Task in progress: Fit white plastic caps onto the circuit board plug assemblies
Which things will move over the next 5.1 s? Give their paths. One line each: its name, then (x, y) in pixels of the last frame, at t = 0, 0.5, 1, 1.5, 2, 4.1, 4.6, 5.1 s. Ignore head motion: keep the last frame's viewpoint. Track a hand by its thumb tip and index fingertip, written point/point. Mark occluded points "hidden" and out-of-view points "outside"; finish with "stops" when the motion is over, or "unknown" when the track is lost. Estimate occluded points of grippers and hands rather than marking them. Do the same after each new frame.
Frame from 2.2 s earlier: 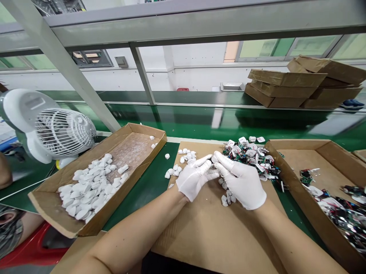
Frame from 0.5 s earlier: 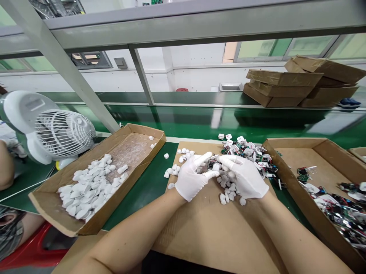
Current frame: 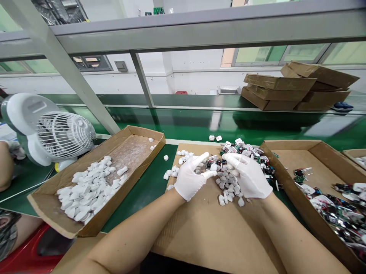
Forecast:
left hand: (214, 172)/(207, 154) (214, 174)/(211, 155) (215, 175)/(211, 156) (215, 174)/(210, 156) (214, 173)/(213, 157) (218, 175)/(214, 160) (215, 182)/(214, 168) (210, 173)/(213, 162)
right hand: (225, 154)/(223, 160) (218, 159)/(217, 162) (223, 157)/(221, 161) (230, 152)/(228, 157) (235, 152)/(238, 167) outside outside/(331, 245) (261, 154)/(220, 156)

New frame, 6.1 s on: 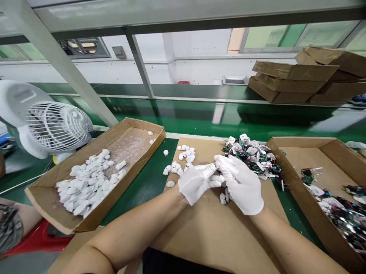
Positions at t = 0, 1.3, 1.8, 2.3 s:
right hand: (224, 169)/(217, 160) (214, 174)/(215, 152) (213, 173)/(213, 156) (213, 170)/(210, 159)

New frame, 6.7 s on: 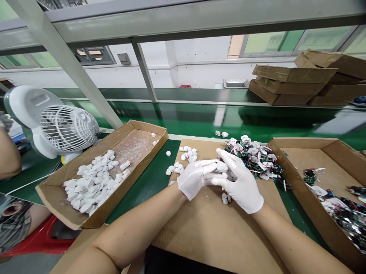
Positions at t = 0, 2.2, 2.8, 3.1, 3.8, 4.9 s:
circuit board plug assembly: (220, 168) (205, 133) hidden hidden hidden hidden
white plastic cap: (221, 166) (207, 133) hidden hidden hidden hidden
circuit board plug assembly: hidden hidden hidden hidden (221, 169) (224, 159)
left hand: (220, 166)/(223, 169) (209, 134)/(205, 135) (201, 172)/(200, 173) unknown
right hand: (213, 174)/(217, 153) (247, 218)/(231, 205) (228, 176)/(222, 173) (237, 162)/(231, 157) (231, 162)/(228, 159) (240, 157)/(235, 151)

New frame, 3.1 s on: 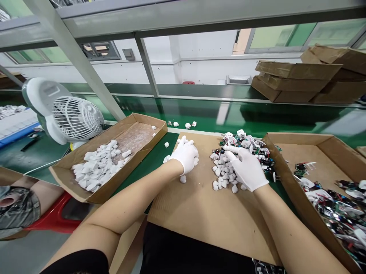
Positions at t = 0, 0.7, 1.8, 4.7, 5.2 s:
circuit board plug assembly: hidden (212, 159) (216, 149) (211, 156) (211, 151)
right hand: (228, 153)/(223, 148) (221, 152)/(219, 150) (230, 148)/(227, 142) (221, 159)/(221, 148) (228, 151)/(224, 145)

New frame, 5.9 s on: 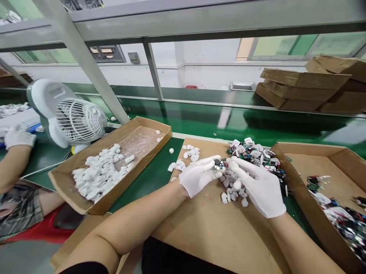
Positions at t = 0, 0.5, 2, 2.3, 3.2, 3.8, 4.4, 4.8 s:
circuit board plug assembly: (220, 164) (226, 171) (226, 171) (226, 164) (223, 176) (220, 176) (221, 173) (223, 177)
white plastic cap: (232, 166) (230, 172) hidden (227, 168) (223, 175) (221, 176) (221, 171) (223, 169)
left hand: (217, 161)/(222, 157) (229, 172)/(237, 169) (229, 170)/(236, 173) (223, 163)/(228, 169) (227, 170)/(225, 181) unknown
right hand: (234, 163)/(231, 158) (233, 174)/(228, 163) (226, 173)/(222, 162) (225, 174)/(231, 151) (221, 181)/(219, 162) (217, 182)/(214, 162) (219, 176)/(217, 161) (213, 183)/(221, 155)

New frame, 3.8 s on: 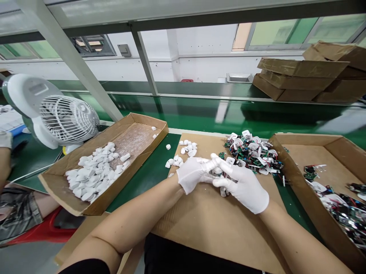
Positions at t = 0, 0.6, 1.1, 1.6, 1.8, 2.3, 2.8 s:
circuit board plug assembly: (217, 170) (217, 167) (220, 171) (222, 162) (221, 162) (220, 161) (221, 167)
white plastic cap: (217, 170) (218, 165) (220, 163) (222, 160) (221, 160) (223, 162) (222, 168)
right hand: (214, 176)/(211, 157) (215, 170)/(214, 155) (210, 177)/(217, 149) (222, 166)/(225, 148) (223, 166)/(220, 152) (221, 166)/(222, 152) (220, 171)/(216, 152)

